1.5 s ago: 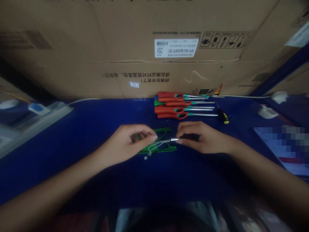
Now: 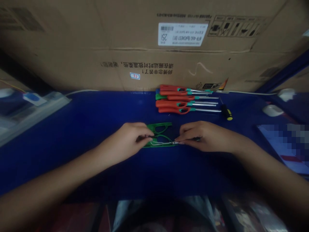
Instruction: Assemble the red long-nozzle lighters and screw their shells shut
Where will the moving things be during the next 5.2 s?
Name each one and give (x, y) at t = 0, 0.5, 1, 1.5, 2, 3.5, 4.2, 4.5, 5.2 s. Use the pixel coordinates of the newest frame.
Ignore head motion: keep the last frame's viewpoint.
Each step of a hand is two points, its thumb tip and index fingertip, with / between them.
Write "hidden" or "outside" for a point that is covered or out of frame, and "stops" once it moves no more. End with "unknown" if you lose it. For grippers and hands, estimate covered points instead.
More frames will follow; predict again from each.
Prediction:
left hand: (151, 138)/(157, 137) (152, 138)/(157, 138) (153, 138)/(157, 138) (152, 138)/(157, 139) (151, 138)/(157, 138) (151, 140)/(156, 138) (151, 139)/(153, 140) (153, 146)/(156, 142) (153, 142)/(159, 142)
right hand: (181, 143)/(174, 145) (182, 143)/(183, 149) (170, 147)/(164, 143) (169, 146)/(169, 146) (166, 151)/(157, 146) (166, 143)/(168, 142) (168, 147)/(160, 145) (164, 143)/(159, 139) (165, 143)/(161, 143)

